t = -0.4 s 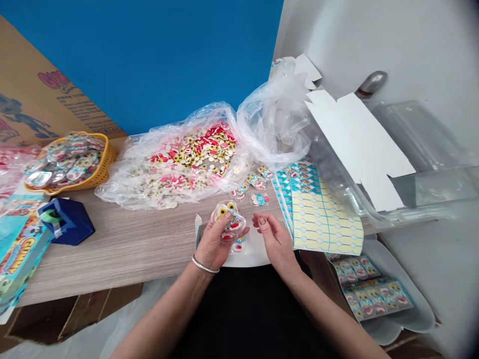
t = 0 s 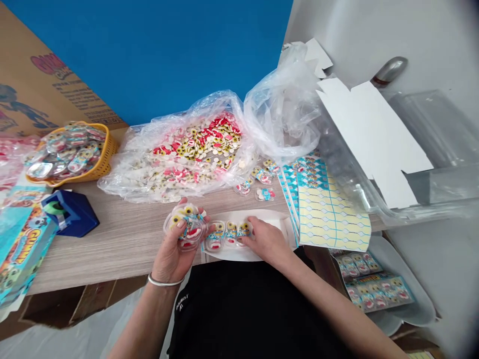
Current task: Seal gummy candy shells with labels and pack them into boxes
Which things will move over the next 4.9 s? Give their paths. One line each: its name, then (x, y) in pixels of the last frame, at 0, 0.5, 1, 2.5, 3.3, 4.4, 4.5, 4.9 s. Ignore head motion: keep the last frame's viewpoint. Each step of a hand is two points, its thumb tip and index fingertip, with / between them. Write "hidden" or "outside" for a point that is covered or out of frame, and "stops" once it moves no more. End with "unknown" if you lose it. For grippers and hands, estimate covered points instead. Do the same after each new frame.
stack of gummy candy packs: (187, 224) (183, 236) (187, 237) (220, 235) (225, 231) (191, 236) (194, 236) (198, 236)
gummy candy pack: (241, 232) (229, 232) (215, 236) (233, 230) (229, 231) (244, 232) (238, 233) (227, 235)
left hand: (189, 220)/(187, 202) (181, 234)/(182, 215) (184, 235)/(188, 215) (226, 263)/(226, 243) (225, 241)/(216, 222) (191, 235)/(191, 224) (194, 235)/(194, 224) (198, 236)/(198, 225)
right hand: (243, 237)/(247, 227) (230, 232)/(233, 229) (227, 231)/(223, 226) (234, 237)/(235, 220) (229, 247)/(235, 214) (243, 225)/(242, 218) (240, 227)/(238, 218) (232, 233)/(233, 220)

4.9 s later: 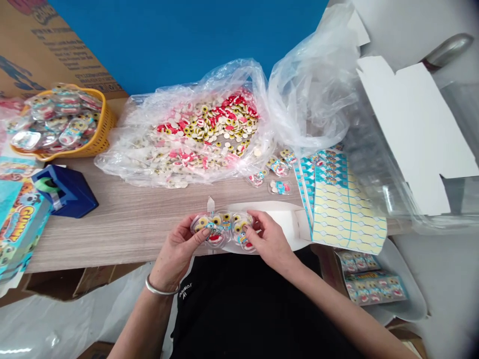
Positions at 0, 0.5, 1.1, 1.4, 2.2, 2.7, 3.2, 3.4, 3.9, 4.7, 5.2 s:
stack of gummy candy packs: (210, 229) (199, 225) (210, 233) (204, 238) (204, 235) (209, 229) (219, 227) (221, 226) (223, 225) (231, 222) (233, 225)
gummy candy pack: (242, 230) (301, 207) (256, 228) (244, 228) (240, 229) (241, 231) (240, 225) (238, 226) (239, 225) (240, 226) (237, 228)
left hand: (211, 230)/(209, 217) (211, 223)/(201, 214) (225, 232)/(215, 222) (208, 236)/(205, 224) (206, 231)/(203, 221) (216, 229)/(205, 212) (226, 226)/(220, 206) (228, 226)/(224, 206) (224, 225)/(228, 208) (237, 239)/(248, 225) (239, 240)/(250, 219)
right hand: (245, 227)/(246, 213) (332, 202)/(314, 195) (277, 224)/(274, 213) (252, 223)/(250, 214) (252, 235)/(255, 216) (255, 235)/(254, 235) (254, 228)/(255, 229) (253, 229)/(253, 227) (253, 227)/(250, 222) (262, 229)/(258, 231) (256, 236)/(252, 233)

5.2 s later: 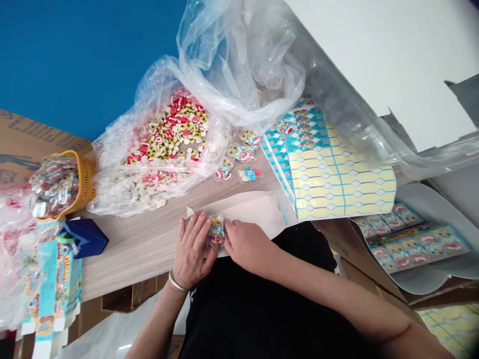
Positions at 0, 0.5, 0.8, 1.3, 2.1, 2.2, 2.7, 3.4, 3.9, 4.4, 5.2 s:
gummy candy pack: (249, 175) (249, 175) (249, 175) (249, 175) (249, 175) (249, 175) (249, 175) (248, 173) (222, 228) (222, 221) (217, 229)
left hand: (214, 243)/(212, 222) (210, 239)/(212, 216) (215, 240)/(213, 214) (215, 241)/(210, 214) (216, 241)/(210, 214) (217, 241)/(211, 214) (216, 239)/(211, 214) (216, 240)/(213, 217) (213, 242)/(203, 217) (210, 246)/(207, 222) (215, 236)/(212, 217)
right hand: (225, 236)/(225, 232) (220, 253)/(220, 232) (218, 254)/(220, 229) (220, 255)/(221, 242) (217, 256)/(222, 242) (216, 257)/(222, 244) (249, 194)/(248, 196) (251, 178)/(248, 168) (219, 225)/(223, 218) (215, 231)/(216, 221) (242, 153)/(245, 150)

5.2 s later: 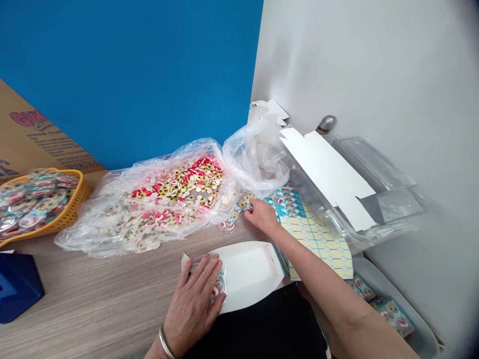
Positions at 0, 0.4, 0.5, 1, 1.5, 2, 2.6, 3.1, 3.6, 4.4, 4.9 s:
gummy candy pack: (245, 204) (250, 203) (250, 203) (246, 209) (242, 212) (244, 222) stops
gummy candy pack: (253, 199) (253, 199) (253, 199) (253, 199) (253, 199) (253, 199) (253, 199) (247, 203) (244, 206) (239, 210) (239, 210)
right hand: (249, 209)/(250, 207) (255, 197)/(258, 195) (254, 198)/(258, 196) (254, 206)/(253, 205) (243, 218)/(245, 211) (271, 188)/(266, 183) (269, 199)/(268, 192) (247, 203)/(249, 202) (242, 195)/(258, 192) (253, 208)/(254, 200) (255, 206)/(262, 198)

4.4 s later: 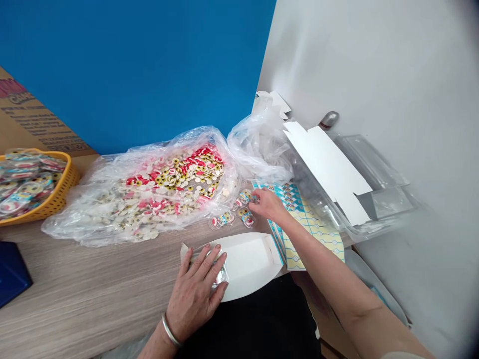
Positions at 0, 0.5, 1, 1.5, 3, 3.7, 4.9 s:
gummy candy pack: (246, 216) (246, 216) (246, 216) (246, 216) (246, 216) (246, 216) (234, 262)
gummy candy pack: (240, 203) (240, 203) (241, 200) (249, 226) (234, 257) (233, 263) hidden
left hand: (223, 279)/(228, 257) (223, 278)/(228, 257) (223, 277)/(228, 255) (224, 281)/(227, 256) (233, 286)/(237, 268) (233, 284)/(241, 267) (229, 282)/(235, 266)
right hand: (254, 201)/(255, 193) (255, 199)/(262, 192) (249, 202)/(240, 196) (249, 237)/(249, 224) (238, 263)/(234, 254) (249, 219)/(252, 216) (252, 199)/(256, 194)

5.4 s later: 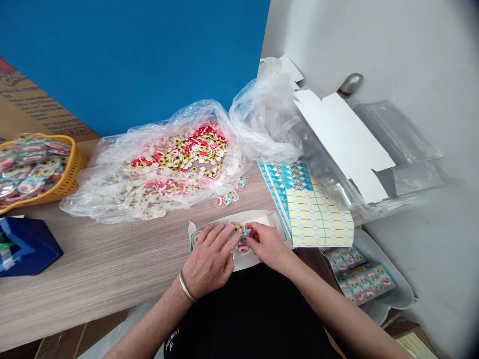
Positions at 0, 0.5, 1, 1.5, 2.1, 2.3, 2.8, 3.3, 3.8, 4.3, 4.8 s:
gummy candy pack: (224, 200) (222, 200) (249, 223) (239, 242) (240, 242) (240, 242) hidden hidden hidden hidden hidden
gummy candy pack: (233, 197) (233, 197) (233, 197) (233, 197) (239, 191) (249, 224) (242, 244) stops
gummy candy pack: (242, 182) (242, 182) (242, 182) (242, 182) (242, 182) (242, 182) (242, 182) (245, 184) (254, 229) (254, 233) (253, 243)
left hand: (230, 254)/(242, 232) (233, 254)/(241, 236) (231, 254)/(239, 236) (230, 254)/(240, 234) (230, 253)/(239, 234) (229, 253)/(238, 232) (228, 253)/(241, 233) (229, 252)/(243, 235) (229, 253)/(243, 233) (234, 255)/(243, 234) (237, 259)/(242, 235)
right hand: (246, 238)/(243, 235) (229, 199)/(224, 197) (247, 229)/(252, 220) (246, 231)/(245, 225) (244, 196)/(244, 198) (256, 224)/(252, 229) (248, 212)/(247, 211) (254, 185)/(250, 185) (255, 234)/(258, 223) (258, 235)/(257, 230) (248, 257)/(248, 252)

